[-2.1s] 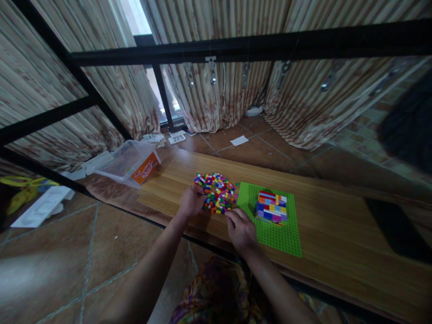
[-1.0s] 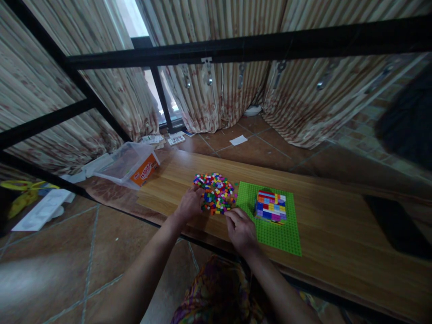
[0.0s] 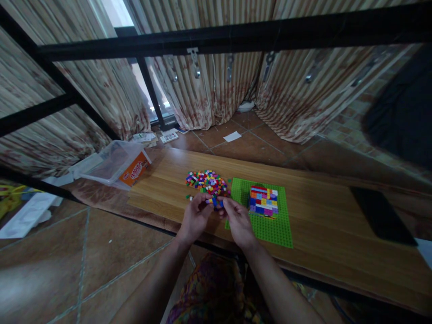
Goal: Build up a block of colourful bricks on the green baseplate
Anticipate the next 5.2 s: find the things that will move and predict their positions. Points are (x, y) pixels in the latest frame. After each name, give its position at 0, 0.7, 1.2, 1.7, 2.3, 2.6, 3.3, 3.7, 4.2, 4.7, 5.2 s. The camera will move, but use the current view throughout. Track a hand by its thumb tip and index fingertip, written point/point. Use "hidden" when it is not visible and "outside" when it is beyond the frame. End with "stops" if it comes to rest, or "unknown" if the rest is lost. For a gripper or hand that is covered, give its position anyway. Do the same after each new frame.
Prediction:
small blue brick: (217, 203) (215, 216) (215, 210) (215, 204) hidden hidden hidden hidden hidden hidden hidden
left hand: (214, 204)/(213, 200) (219, 211)/(219, 217) (208, 194)/(211, 197) (212, 204)/(217, 194) (222, 214)/(221, 215) (218, 212)/(217, 213) (209, 212)/(213, 205) (216, 216)/(217, 219) (207, 212)/(210, 211) (212, 210)/(216, 209) (212, 208)/(213, 205)
right hand: (225, 199)/(217, 200) (218, 207)/(214, 210) (216, 195)/(213, 193) (223, 204)/(219, 206) (221, 213)/(221, 211) (222, 212)/(222, 211) (221, 212)/(220, 211) (217, 217)/(216, 217) (223, 211)/(220, 207) (219, 207)/(213, 207) (221, 206)/(214, 204)

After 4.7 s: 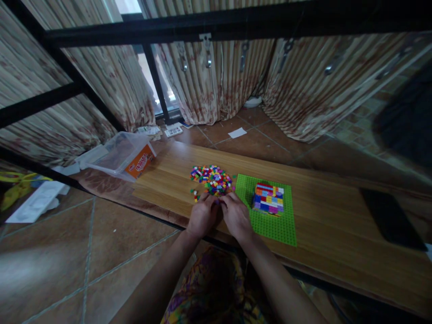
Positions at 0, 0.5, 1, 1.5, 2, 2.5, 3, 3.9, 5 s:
small pink brick: (217, 202) (217, 200) (239, 208) (288, 202) (281, 193) (282, 194) (282, 192) hidden hidden
left hand: (216, 205)/(220, 204) (216, 202)/(217, 200) (238, 210)/(243, 206) (261, 219)/(266, 209) (245, 215)/(251, 210) (242, 213)/(248, 208) (240, 213)/(246, 209) (249, 206)/(256, 196) (235, 208)/(237, 193)
right hand: (223, 202)/(217, 202) (225, 201)/(218, 199) (240, 208)/(238, 205) (288, 202)/(284, 199) (283, 194)/(278, 196) (286, 195)/(280, 196) (282, 192)/(280, 193) (275, 187)/(275, 184) (293, 197)/(288, 194)

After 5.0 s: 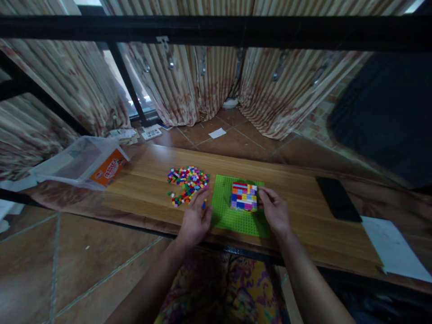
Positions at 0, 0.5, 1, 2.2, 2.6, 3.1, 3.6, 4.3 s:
small dark blue brick: hidden (203, 207) (217, 207) (257, 194) (256, 193) (253, 193) hidden hidden
left hand: (210, 207)/(211, 193) (166, 199)/(169, 190) (170, 198)/(170, 191) (171, 198)/(172, 192) stops
right hand: (261, 191)/(258, 189) (201, 210)/(201, 206) (219, 210)/(217, 203) (257, 192)/(256, 191) (255, 191)/(257, 191) (252, 190)/(255, 191) (256, 190)/(257, 193) (199, 206)/(195, 207)

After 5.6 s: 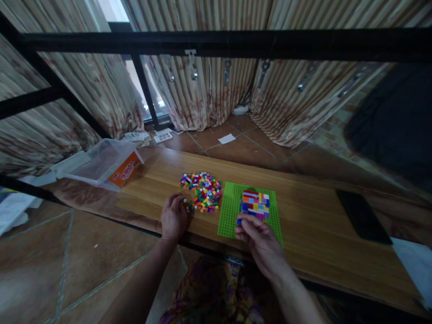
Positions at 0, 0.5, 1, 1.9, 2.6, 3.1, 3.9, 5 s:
small blue brick: (239, 222) (276, 217) (268, 203) stops
right hand: (242, 221)/(239, 217) (279, 215)/(276, 211) (269, 206)/(266, 204) (274, 204)/(274, 199) (262, 200)/(265, 196) (272, 198)/(269, 200) (271, 204)/(269, 201) (210, 194)/(206, 194)

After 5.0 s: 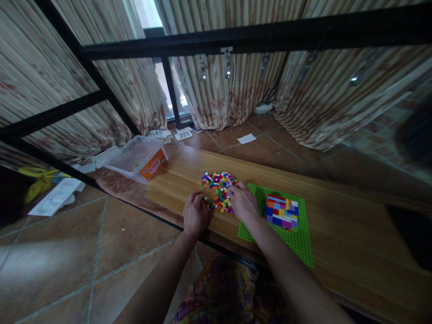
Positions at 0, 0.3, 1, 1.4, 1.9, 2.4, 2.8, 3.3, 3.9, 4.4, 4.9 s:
small light blue brick: hidden hidden (281, 220) (296, 216) hidden hidden hidden hidden hidden hidden hidden
right hand: (231, 194)/(226, 194) (231, 196)/(226, 196) (283, 222)/(280, 215) (297, 217)/(291, 213) (285, 209)/(280, 212) (286, 214)/(279, 209) (290, 218)/(282, 209) (260, 246)/(252, 240) (241, 213)/(236, 212) (244, 191)/(237, 193) (242, 194)/(238, 196)

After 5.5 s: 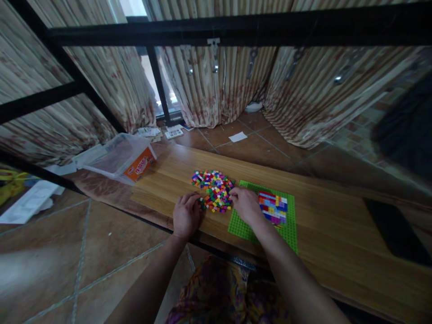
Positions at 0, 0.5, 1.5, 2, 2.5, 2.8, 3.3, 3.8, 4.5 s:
small pale brick: hidden hidden (249, 217) (283, 207) (277, 205) (278, 205) hidden hidden hidden
left hand: (196, 202)/(201, 198) (196, 202)/(201, 197) (196, 201)/(200, 197) (197, 201)/(200, 197) (197, 201)/(200, 197) (197, 201)/(200, 197) (197, 201)/(200, 197) (197, 201)/(200, 197) (200, 214)/(198, 197)
right hand: (233, 195)/(228, 195) (231, 192)/(229, 195) (253, 221)/(244, 217) (288, 210)/(280, 207) (282, 208)/(274, 206) (282, 207)/(277, 206) (280, 201)/(286, 195) (278, 202)/(282, 196) (280, 226)/(275, 218)

